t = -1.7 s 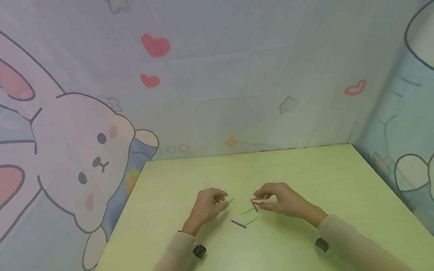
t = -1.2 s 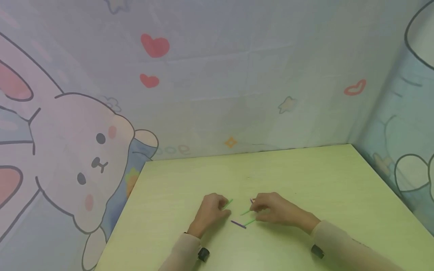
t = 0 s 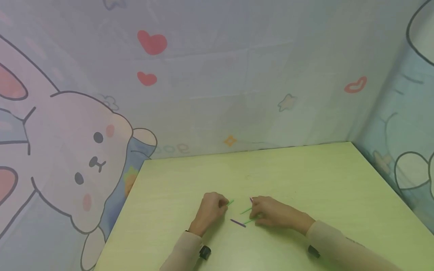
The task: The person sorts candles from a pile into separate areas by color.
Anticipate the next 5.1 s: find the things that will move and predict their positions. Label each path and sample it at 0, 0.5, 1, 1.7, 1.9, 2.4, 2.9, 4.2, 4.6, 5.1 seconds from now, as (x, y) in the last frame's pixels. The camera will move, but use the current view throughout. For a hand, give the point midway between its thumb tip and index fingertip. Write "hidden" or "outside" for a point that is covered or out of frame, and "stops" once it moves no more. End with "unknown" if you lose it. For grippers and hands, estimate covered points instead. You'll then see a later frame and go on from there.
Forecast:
green candle: (229, 203) (230, 204) (230, 205) (226, 198) (222, 194) (195, 181) (180, 182) (175, 188) stops
purple candle: (238, 223) (236, 228) (231, 238) stops
left hand: (225, 201) (225, 201) (225, 200) (221, 195) (217, 192) (193, 180) (179, 181) (175, 187) stops

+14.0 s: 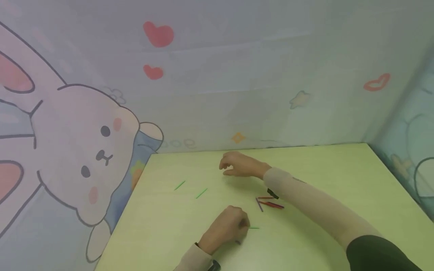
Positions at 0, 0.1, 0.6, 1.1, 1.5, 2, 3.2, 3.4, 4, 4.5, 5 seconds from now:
green candle: (252, 228) (253, 228) (253, 227) (253, 227) (253, 227) (253, 227) (222, 193) (212, 188) (187, 183) (186, 188) (186, 188)
left hand: (243, 221) (243, 221) (243, 221) (243, 220) (244, 221) (244, 221) (217, 192) (206, 186) (184, 183) (183, 187) (184, 188)
right hand: (220, 170) (223, 170) (240, 172) (263, 190) (266, 194) stops

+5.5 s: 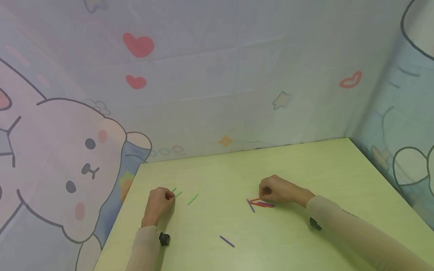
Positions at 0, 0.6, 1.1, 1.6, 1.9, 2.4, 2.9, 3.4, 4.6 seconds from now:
red candle: (256, 199) (256, 199) (255, 194) (248, 180) (245, 177) (240, 177) stops
left hand: (175, 194) (175, 192) (189, 188) (222, 192) (243, 196) (256, 200) (255, 202) (256, 204) (253, 206)
right hand: (258, 195) (258, 195) (257, 191) (250, 178) (247, 175) (242, 174) (240, 177) stops

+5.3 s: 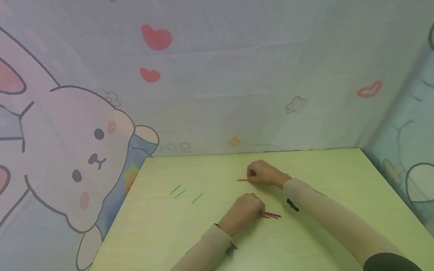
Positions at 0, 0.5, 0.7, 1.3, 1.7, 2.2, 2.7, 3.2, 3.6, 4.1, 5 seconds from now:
red candle: (265, 216) (265, 216) (262, 208) (246, 188) (242, 182) (242, 174) (244, 174) (244, 178) stops
red candle: (271, 217) (271, 217) (271, 217) (271, 217) (271, 217) (268, 218) (268, 219) (269, 219) (269, 217) (272, 208) (276, 196)
left hand: (257, 208) (256, 207) (253, 201) (242, 185) (238, 179) (239, 173) (242, 172) (242, 175) (242, 174) (243, 175) (240, 178)
right hand: (246, 176) (249, 176) (251, 176) (262, 183) (270, 203) (269, 211) (269, 214) (269, 215) (270, 213) (272, 205) (276, 194)

